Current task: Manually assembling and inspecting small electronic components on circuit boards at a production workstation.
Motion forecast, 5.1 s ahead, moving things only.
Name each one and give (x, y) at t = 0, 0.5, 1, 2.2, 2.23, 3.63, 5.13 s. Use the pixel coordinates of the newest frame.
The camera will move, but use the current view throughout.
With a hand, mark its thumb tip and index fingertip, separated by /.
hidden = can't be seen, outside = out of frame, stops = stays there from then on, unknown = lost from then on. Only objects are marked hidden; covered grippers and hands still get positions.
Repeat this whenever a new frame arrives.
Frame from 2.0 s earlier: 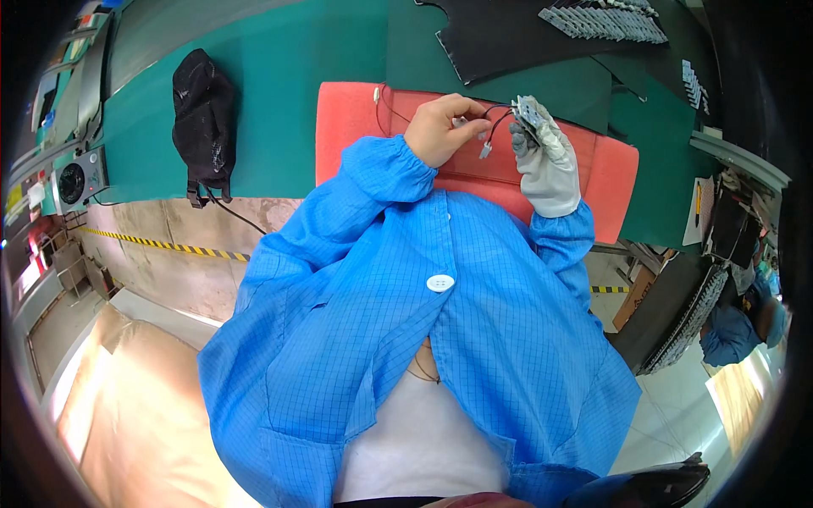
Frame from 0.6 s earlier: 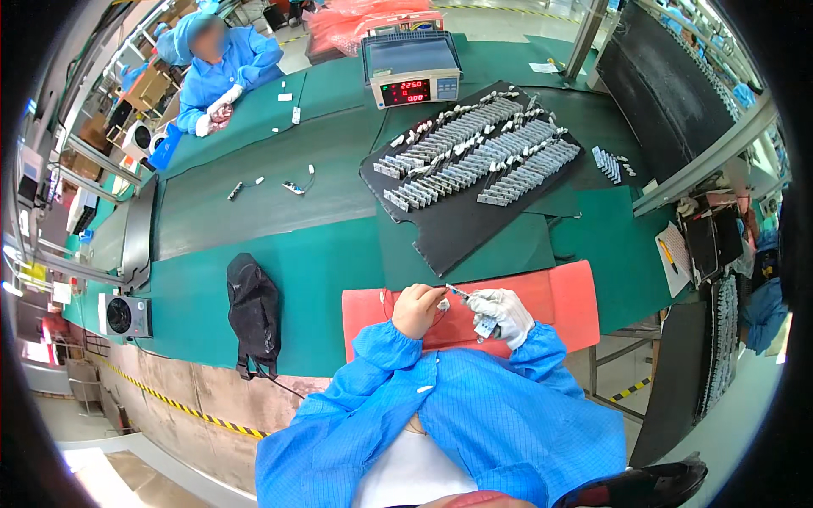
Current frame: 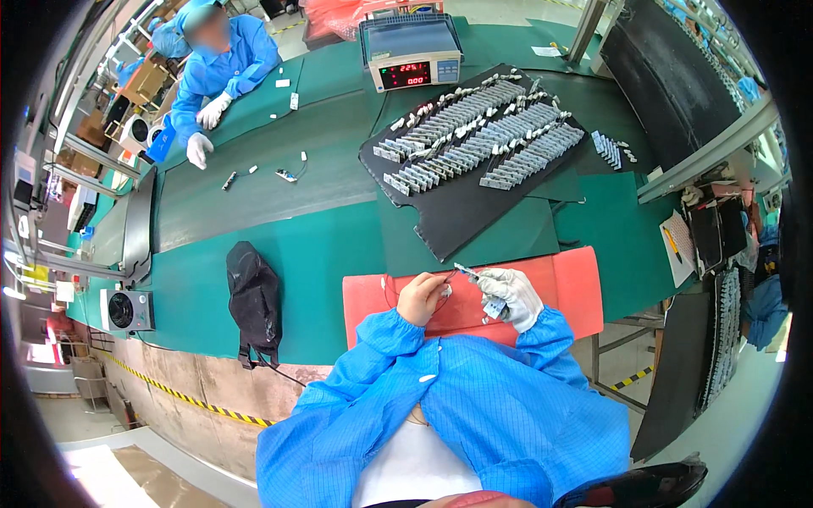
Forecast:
small LED circuit board with wire lead: (469, 272) (478, 275) (475, 276) (478, 280) (478, 283) (487, 270) (272, 178)
small LED circuit board with wire lead: (494, 306) (499, 305) (496, 305) (497, 305) (498, 308) (510, 304) (484, 278)
right hand: (486, 281)/(475, 286) (488, 289)/(485, 270) (483, 292)/(481, 270) (490, 295)/(488, 272) (490, 298)/(488, 276) (502, 271)/(499, 277) (489, 290)/(492, 263)

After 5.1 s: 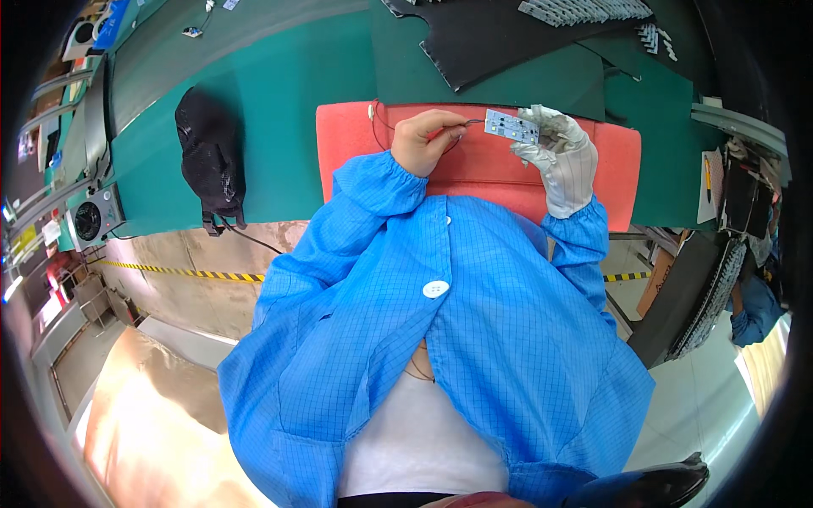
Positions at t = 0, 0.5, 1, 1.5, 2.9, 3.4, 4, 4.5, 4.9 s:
small LED circuit board with wire lead: (511, 126) (505, 128) (504, 119) (503, 115) outside stops
small bunch of LED circuit boards: (650, 38) (650, 38) (650, 38) (650, 38) (650, 38) (645, 27) (654, 40) (660, 43) (495, 57)
left hand: (458, 130)/(463, 119) (462, 135)/(467, 122) (458, 133)/(463, 122) (455, 133)/(462, 121) (301, 72)/(280, 58) (363, 130)/(336, 102) (366, 129)/(339, 101) (375, 124)/(347, 98) (387, 114)/(362, 89)
right hand: (522, 145)/(532, 110) (530, 119)/(521, 125) (532, 115)/(522, 121) (532, 113)/(525, 117) (625, 62)/(656, 64) (629, 31)/(649, 14) (642, 36)/(659, 22) (653, 44)/(681, 34) (484, 74)/(502, 25)

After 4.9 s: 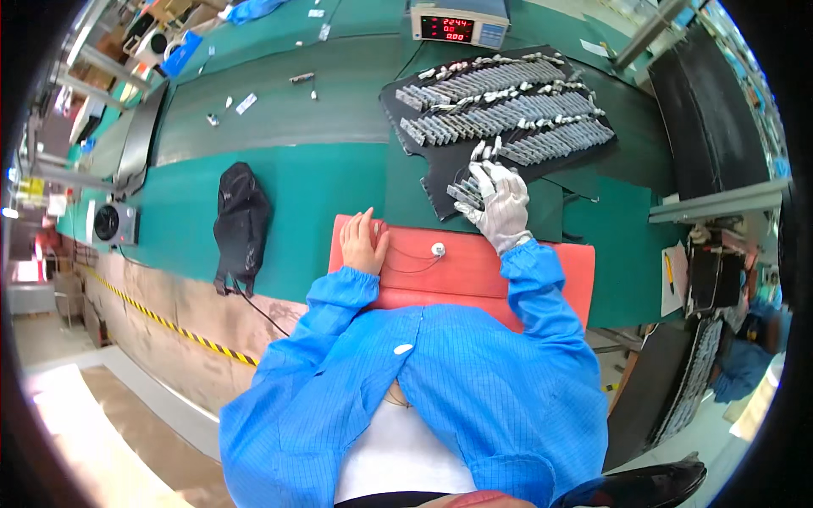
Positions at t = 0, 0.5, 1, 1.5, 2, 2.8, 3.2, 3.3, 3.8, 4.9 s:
small bunch of LED circuit boards: (470, 193) (485, 187) stops
left hand: (384, 233)/(368, 209) (391, 234)/(377, 211) (350, 269)/(329, 250) (340, 319)/(329, 310) unknown
right hand: (459, 207)/(475, 168) (474, 259)/(482, 243) (469, 236)/(471, 231) (468, 236)/(472, 233) (467, 237)/(471, 234) (466, 236)/(471, 233) (465, 235)/(470, 233) (466, 236)/(469, 234) (465, 235)/(469, 231) (473, 217)/(479, 202)

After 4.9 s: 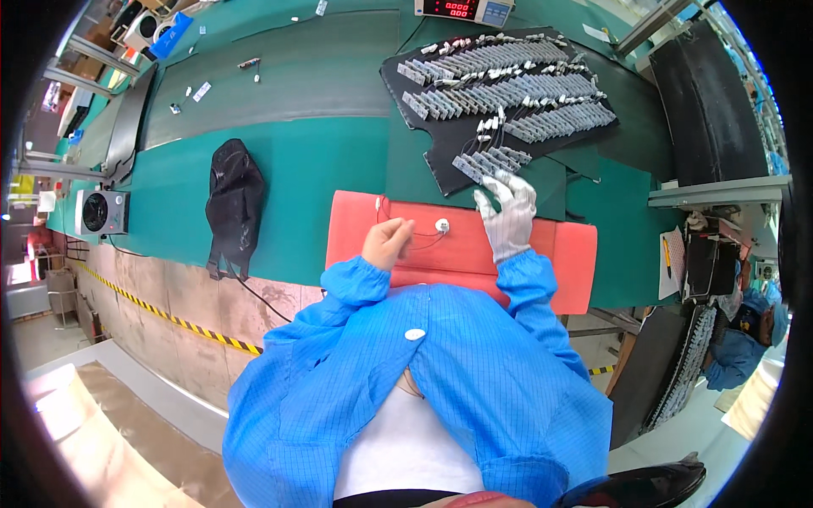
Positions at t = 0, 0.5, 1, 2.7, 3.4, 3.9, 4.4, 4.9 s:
small LED circuit board with wire lead: (467, 169) (466, 197) (488, 205) (489, 217) (600, 195) outside stops
left hand: (410, 224)/(410, 244) (399, 231)/(403, 230) (447, 203)/(450, 197) (446, 233)/(453, 224) (458, 228)/(460, 225) (353, 175)/(359, 167) (389, 201)/(391, 205) (387, 198)/(390, 201)
right hand: (482, 195)/(490, 180) (483, 203)/(484, 196) (505, 206)/(494, 198) (510, 216)/(501, 228) (492, 216)/(500, 205) (480, 210)/(487, 200) stops

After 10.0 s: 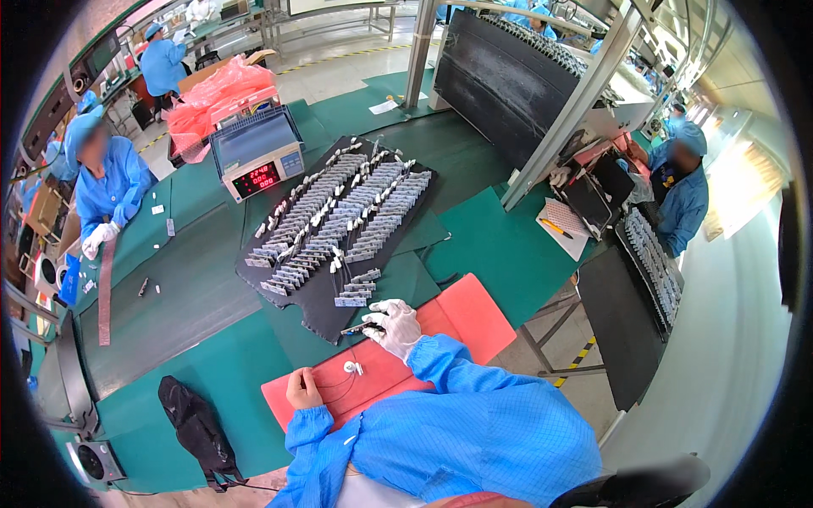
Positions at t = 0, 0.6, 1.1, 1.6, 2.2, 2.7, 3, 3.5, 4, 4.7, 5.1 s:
small LED circuit board with wire lead: (358, 328) (359, 327) (354, 328) (362, 326) (362, 326) (363, 325) (360, 326) (358, 337) (360, 339) (358, 356) (368, 363)
left hand: (305, 368)/(307, 369) (293, 365)/(294, 359) (393, 480)/(474, 482) outside/(517, 493) (430, 503)/(522, 497) (421, 464)/(496, 482) (415, 441)/(478, 469) (329, 369)/(329, 359) (344, 362)/(343, 355) (343, 365)/(344, 358) (346, 376)/(346, 368)
right hand: (368, 330)/(368, 319) (368, 330)/(368, 319) (366, 328)/(366, 318) (374, 327)/(372, 315) (373, 328)/(372, 316) (374, 327)/(373, 316) (371, 329)/(371, 315) (368, 341)/(367, 332) (375, 347)/(370, 336) (374, 365)/(367, 356) (387, 361)/(379, 348)

